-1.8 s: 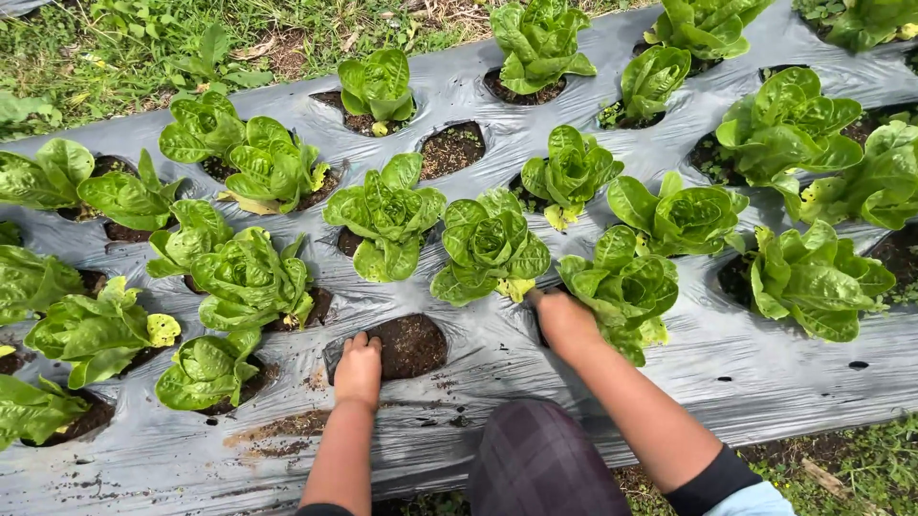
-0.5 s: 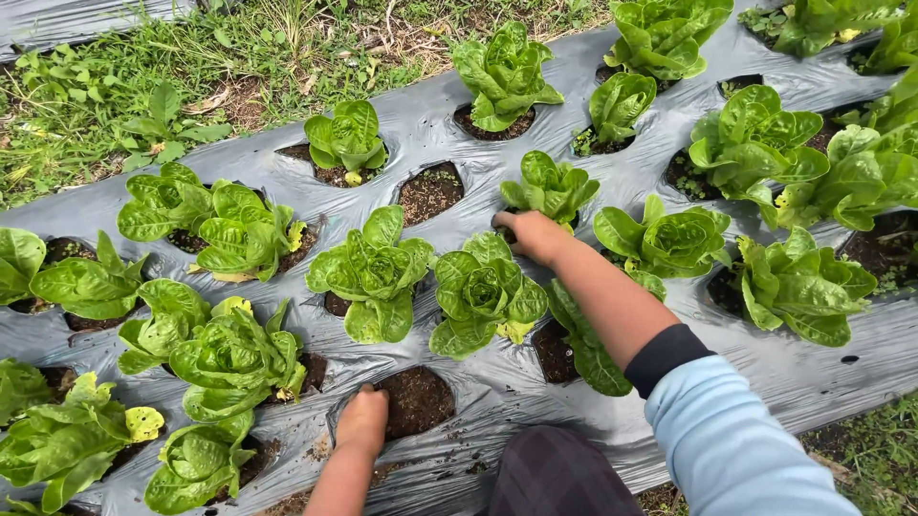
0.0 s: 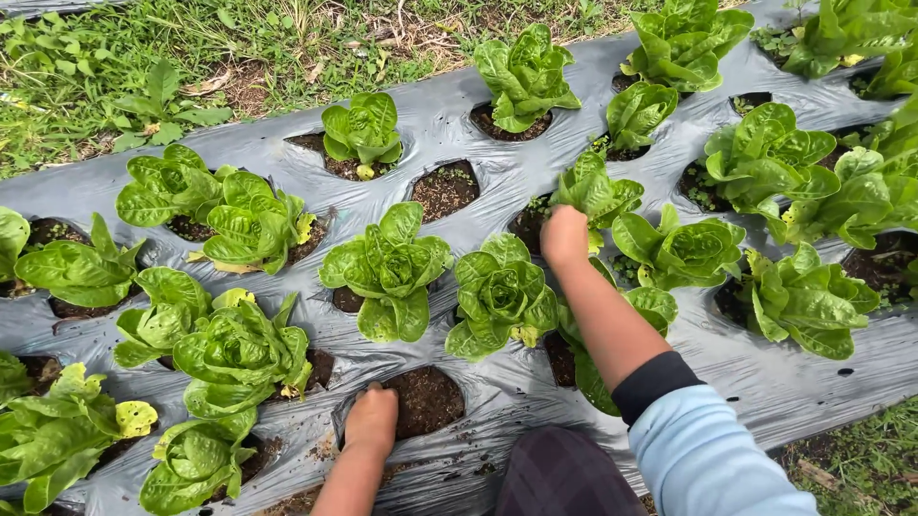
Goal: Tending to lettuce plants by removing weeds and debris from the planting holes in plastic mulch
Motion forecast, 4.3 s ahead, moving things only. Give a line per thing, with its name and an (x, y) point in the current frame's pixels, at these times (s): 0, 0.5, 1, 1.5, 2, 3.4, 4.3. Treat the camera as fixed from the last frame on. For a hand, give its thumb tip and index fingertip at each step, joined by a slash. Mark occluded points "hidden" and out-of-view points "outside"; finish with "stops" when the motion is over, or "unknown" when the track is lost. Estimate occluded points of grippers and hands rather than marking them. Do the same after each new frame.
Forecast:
small clump of green weeds: (539, 205) (524, 215) (530, 228) (537, 242) (472, 432) hidden hidden
left hand: (377, 410)/(385, 404) (379, 415)/(388, 404) (379, 414)/(389, 403) (375, 417)/(388, 404) (399, 418)/(402, 413) (451, 444)/(460, 436) (494, 461)/(510, 426)
right hand: (556, 225)/(549, 229) (541, 224)/(530, 219) (551, 237)/(548, 239) (538, 251)/(531, 238) (458, 450)/(451, 441) (483, 505)/(484, 494) (691, 269)/(690, 257)

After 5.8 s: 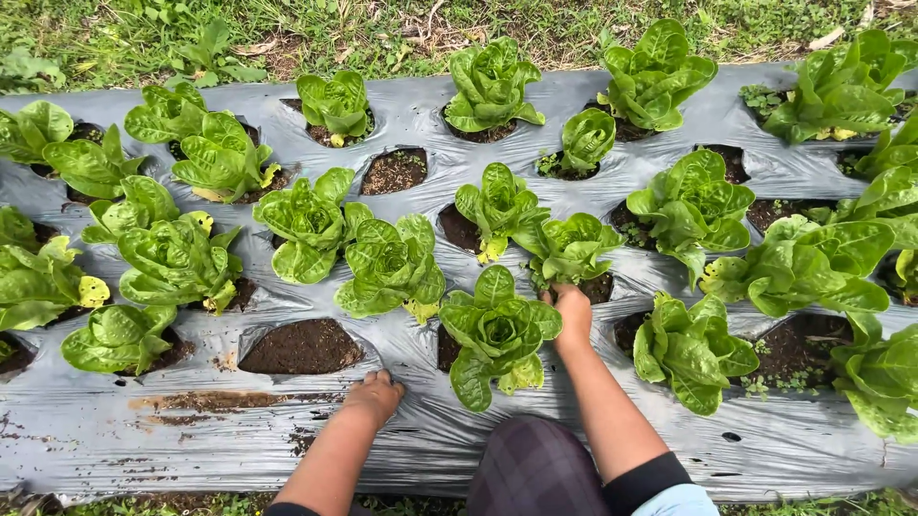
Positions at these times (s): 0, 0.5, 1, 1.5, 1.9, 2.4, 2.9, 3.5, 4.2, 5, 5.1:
leafy bunch of weeds: (538, 277) (538, 274) (534, 285) (542, 278) (549, 274) (619, 314) (616, 228) (610, 210) (620, 226) (555, 166) (550, 167)
left hand: (391, 392)/(401, 393) (377, 401)/(396, 392) (383, 397)/(397, 395) (388, 397)/(396, 395) (380, 403)/(394, 397) (380, 404)/(394, 398) (378, 405)/(393, 397) (371, 407)/(394, 398) (375, 412)/(396, 403) (406, 327)/(390, 324) (408, 327)/(392, 323)
right hand: (545, 294)/(552, 289) (535, 285)/(551, 273) (542, 306)/(543, 300) (600, 312)/(598, 302) (542, 295)/(548, 280) (605, 311)/(602, 316) (632, 240)/(626, 242) (626, 228)/(621, 233) (653, 238)/(633, 234) (584, 187)/(570, 168) (577, 181)/(559, 172)

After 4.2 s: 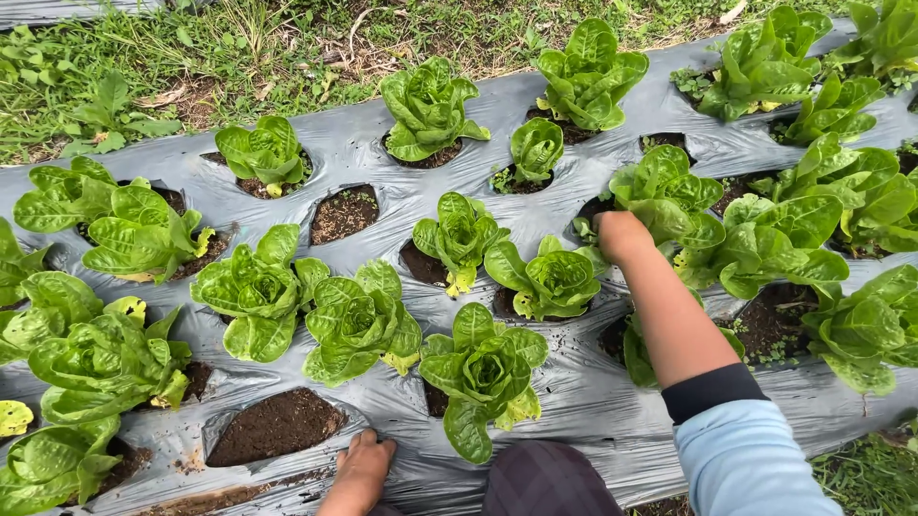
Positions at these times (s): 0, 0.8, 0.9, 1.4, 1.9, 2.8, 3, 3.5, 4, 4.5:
leafy bunch of weeds: (585, 231) (510, 179) (504, 181) (526, 140) (512, 195) (495, 193) (500, 198) (530, 185) (503, 196) (564, 222)
left hand: (372, 478)/(393, 461) (389, 376)/(371, 376) (390, 375)/(373, 374) (389, 374)/(374, 370) (389, 373)/(374, 368) (390, 375)/(378, 374) (389, 375)/(379, 376) (391, 376)/(377, 369) (390, 374)/(381, 378) (391, 374)/(377, 370)
right hand: (619, 238)/(599, 236) (542, 197)/(525, 179) (534, 192)/(514, 184) (528, 159)/(518, 145) (532, 196)/(528, 193) (525, 193)/(497, 170) (525, 198)/(503, 188) (550, 182)/(548, 184) (536, 199)/(511, 195) (588, 227)/(589, 223)

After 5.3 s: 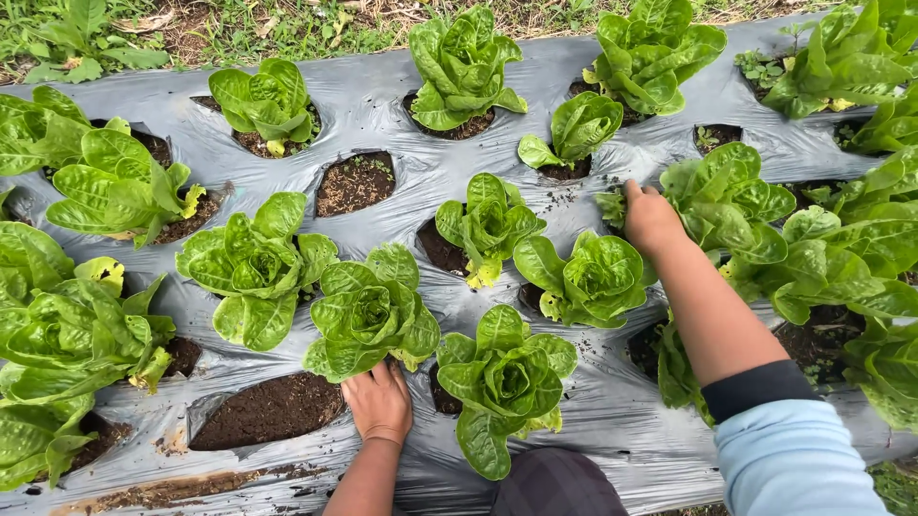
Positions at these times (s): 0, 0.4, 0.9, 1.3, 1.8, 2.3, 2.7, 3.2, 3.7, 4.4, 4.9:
leafy bunch of weeds: (612, 208) (619, 237) (723, 505) hidden hidden hidden hidden hidden hidden hidden hidden
tiny weed sprigs: hidden hidden hidden hidden hidden hidden hidden hidden hidden (309, 403) outside
left hand: (394, 364)/(380, 361) (379, 362)/(366, 361) (343, 371)/(323, 353) (356, 346)/(344, 322) (329, 366)/(326, 346) (334, 417)/(336, 408) (253, 314)/(269, 297) (315, 304)/(304, 304) (286, 309)/(277, 308) (319, 407)/(318, 397) outside
right hand: (650, 219)/(636, 184) (643, 240)/(624, 225) outside/(707, 488) (619, 445)/(621, 429) (593, 426)/(603, 416) (594, 420)/(604, 407) (595, 419)/(606, 408) (594, 420)/(606, 411) (594, 421)/(605, 410) (600, 426)/(611, 408) (611, 462)/(608, 456)

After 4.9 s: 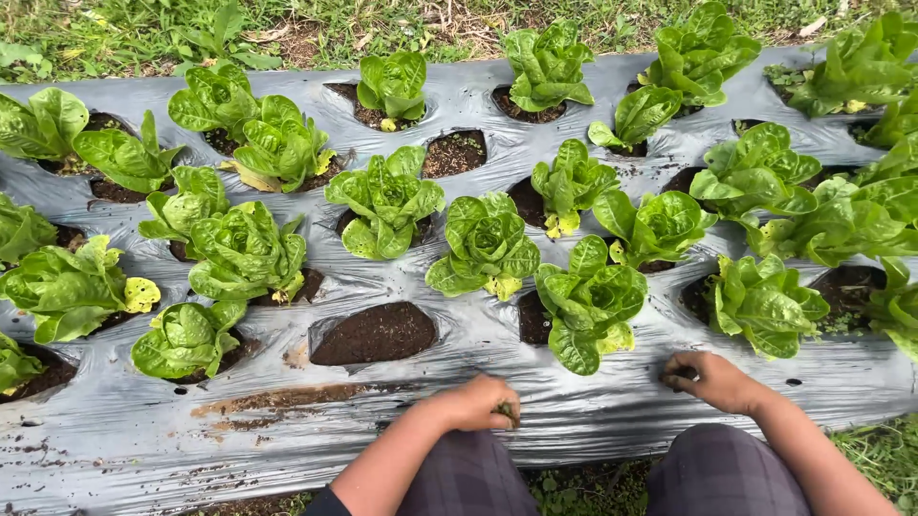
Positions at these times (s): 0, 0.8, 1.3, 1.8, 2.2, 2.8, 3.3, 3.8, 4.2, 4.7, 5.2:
handful of weed seedlings with soil: hidden hidden hidden (823, 329) (777, 325) hidden hidden hidden (801, 322) (771, 329) (785, 329)
left hand: (502, 417)/(514, 413) (537, 372)/(524, 348) (609, 392)/(606, 380) (720, 361)/(730, 353) (706, 342)/(721, 319) (701, 343)/(710, 317) (711, 340)/(720, 314) (697, 347)/(704, 321) (694, 346)/(686, 340) (691, 331)/(683, 329) (697, 341)/(687, 330)
right hand: (671, 381)/(667, 378) (711, 324)/(689, 298) (722, 334)/(717, 325) (845, 356)/(840, 343) (791, 336)/(797, 333) (757, 315)/(760, 311) (728, 323)/(732, 306) (752, 292)/(742, 280) (825, 335)/(801, 311) (791, 338)/(779, 322) (755, 318)/(753, 298)

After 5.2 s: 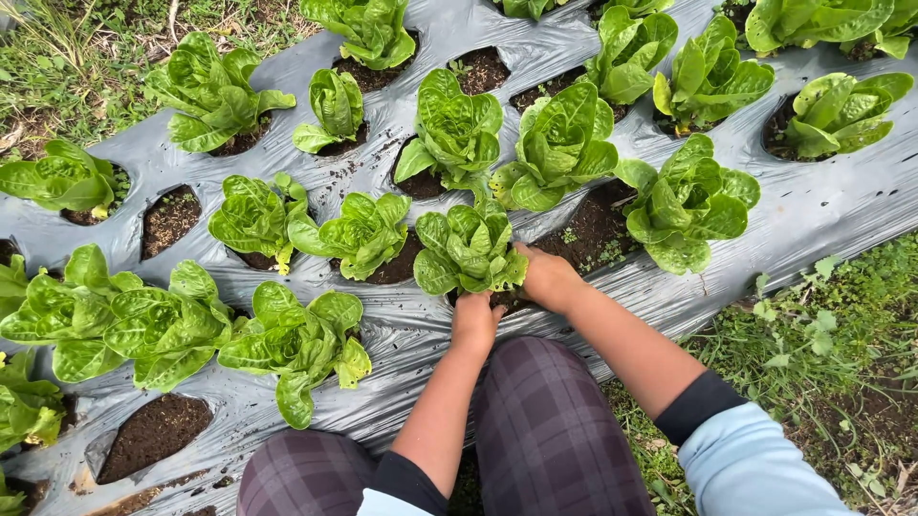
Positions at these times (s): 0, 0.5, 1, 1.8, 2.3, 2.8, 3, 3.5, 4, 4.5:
handful of weed seedlings with soil: (546, 284) (569, 276) (590, 268) (644, 247) (590, 250) (587, 248) (586, 248) (583, 247) (653, 357) hidden
left hand: (500, 310)/(492, 301) (506, 310)/(497, 307) (532, 298)/(535, 291) (560, 252)/(563, 246) (572, 271)/(576, 257) (552, 267)/(556, 253) (564, 251)/(570, 238) (549, 258)/(551, 248) (594, 314)/(599, 304) (540, 257)/(541, 246)
right hand: (516, 282)/(512, 260) (535, 296)/(520, 280) (594, 274)/(592, 255) (643, 256)/(650, 248) (599, 252)/(598, 232) (615, 234)/(614, 214) (604, 274)/(600, 244) (587, 260)/(582, 231) (652, 370)/(633, 341) (595, 270)/(594, 254)

